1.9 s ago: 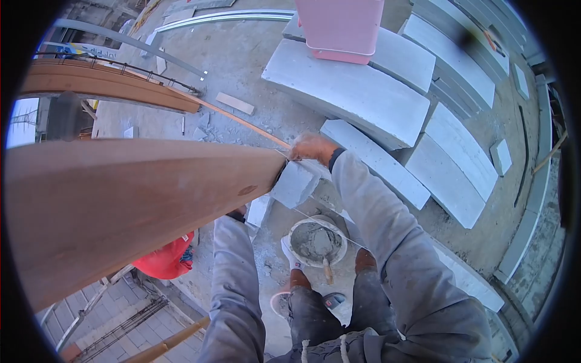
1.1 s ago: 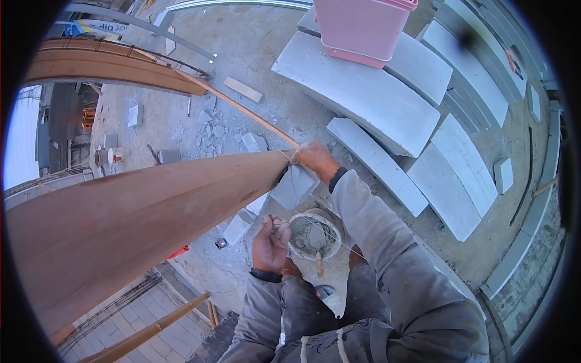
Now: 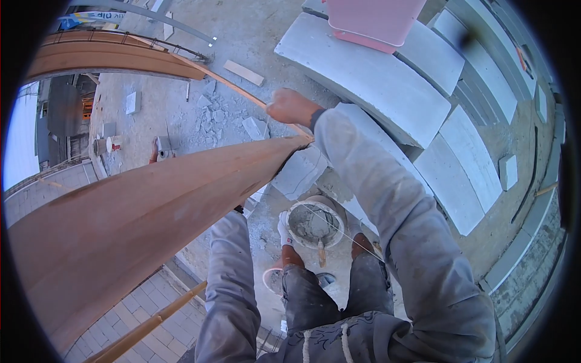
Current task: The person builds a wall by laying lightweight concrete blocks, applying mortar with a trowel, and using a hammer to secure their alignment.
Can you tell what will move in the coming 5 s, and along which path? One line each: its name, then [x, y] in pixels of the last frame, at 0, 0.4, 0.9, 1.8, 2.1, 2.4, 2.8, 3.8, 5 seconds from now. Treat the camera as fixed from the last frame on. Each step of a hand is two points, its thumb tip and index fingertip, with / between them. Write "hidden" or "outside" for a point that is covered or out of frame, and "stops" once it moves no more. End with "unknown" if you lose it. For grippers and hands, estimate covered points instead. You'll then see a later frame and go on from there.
white guide string: [313, 213] [304, 205] [301, 207] [306, 212] [302, 209] [290, 204] [301, 214] [304, 213] [308, 215]
left hand: [231, 166]/[234, 159] [226, 163]/[229, 156] [226, 164]/[229, 157] [269, 214]/[269, 203] [277, 242]/[286, 224] [276, 266]/[276, 240] [234, 214]/[244, 211] [267, 135]/[268, 142] [257, 191]/[256, 183]
right hand: [272, 110]/[276, 111] [260, 107]/[261, 104] [279, 108]/[278, 105] [316, 160]/[316, 159] [310, 173]/[311, 171] [290, 192]/[293, 182] [269, 198]/[276, 180] [297, 117]/[295, 115] [291, 166]/[288, 147]

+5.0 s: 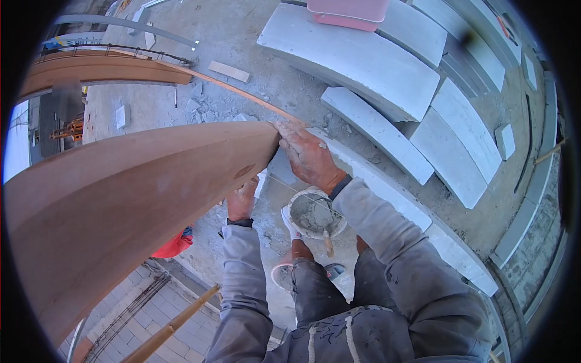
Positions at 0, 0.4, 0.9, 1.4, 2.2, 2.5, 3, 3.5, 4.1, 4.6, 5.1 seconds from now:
small cut concrete block: [282, 165] [282, 165] [282, 165] [282, 165] [284, 186] [288, 178] [285, 172] [287, 171] [289, 179] stops
left hand: [253, 178]/[251, 170] [257, 176]/[253, 168] [260, 172]/[254, 162] [276, 181]/[246, 162] [273, 183]/[257, 161] [308, 175]/[280, 168] [309, 167]/[286, 163] [309, 169]/[287, 164] [305, 180]/[276, 170] [309, 171]/[257, 164] [309, 169]/[258, 164]
right hand: [285, 145]/[280, 126] [285, 140]/[278, 124] [272, 146]/[278, 124] [296, 124]/[296, 111] [289, 162]/[302, 146] [288, 166]/[305, 144] [286, 165]/[303, 139] [290, 158]/[303, 136] [289, 160]/[308, 137] stops

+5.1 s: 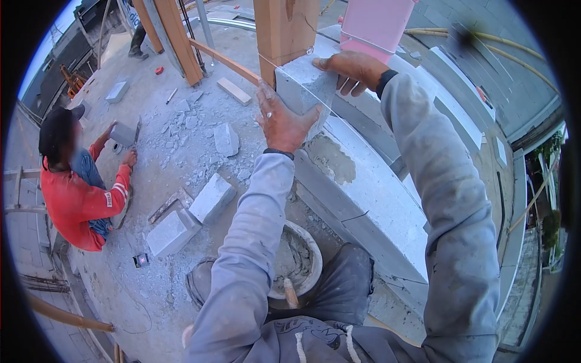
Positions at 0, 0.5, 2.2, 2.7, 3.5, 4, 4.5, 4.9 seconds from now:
small cut concrete block: [306, 91] [305, 89] hidden [294, 96] [297, 91] [302, 89] stops
claw hammer: hidden hidden hidden [345, 339] [379, 342] [457, 256] [364, 40] [347, 47]
right hand: [315, 62]/[333, 72] [323, 52]/[335, 53] unknown

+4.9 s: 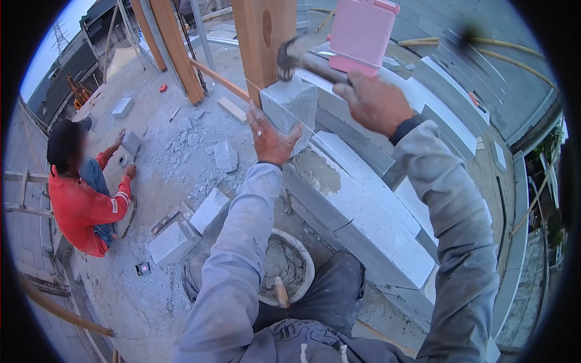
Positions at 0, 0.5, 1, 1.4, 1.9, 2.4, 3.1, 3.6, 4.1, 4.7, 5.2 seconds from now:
small cut concrete block: [290, 109] [290, 110] [288, 109] [289, 109] [292, 108] [289, 112] [289, 124] stops
claw hammer: [316, 68] [326, 69] [331, 51] [331, 79] [488, 255] [370, 335] hidden hidden hidden hidden hidden
wooden-handled trowel: [279, 284] [279, 284] [279, 284] [279, 284] [279, 284] [279, 284] [279, 284] [294, 259] [285, 266] [279, 291] [327, 277]
left hand: [301, 128]/[252, 105] [302, 128]/[252, 105] [302, 127]/[252, 105] [302, 128]/[252, 107] [299, 129]/[251, 107] [303, 132]/[254, 107] [232, 241]/[229, 248] [231, 248]/[234, 252] [240, 240]/[241, 240] [253, 239]/[255, 237] [238, 233]/[238, 232]
right hand: [340, 85]/[355, 82] [347, 86]/[361, 85] [349, 81]/[363, 81] [349, 100]/[363, 95] [474, 271]/[469, 267] [359, 340]/[361, 344] [282, 286]/[293, 285] [307, 275]/[310, 266] [293, 277]/[294, 271] [278, 306]/[281, 301] [333, 305]/[338, 307]

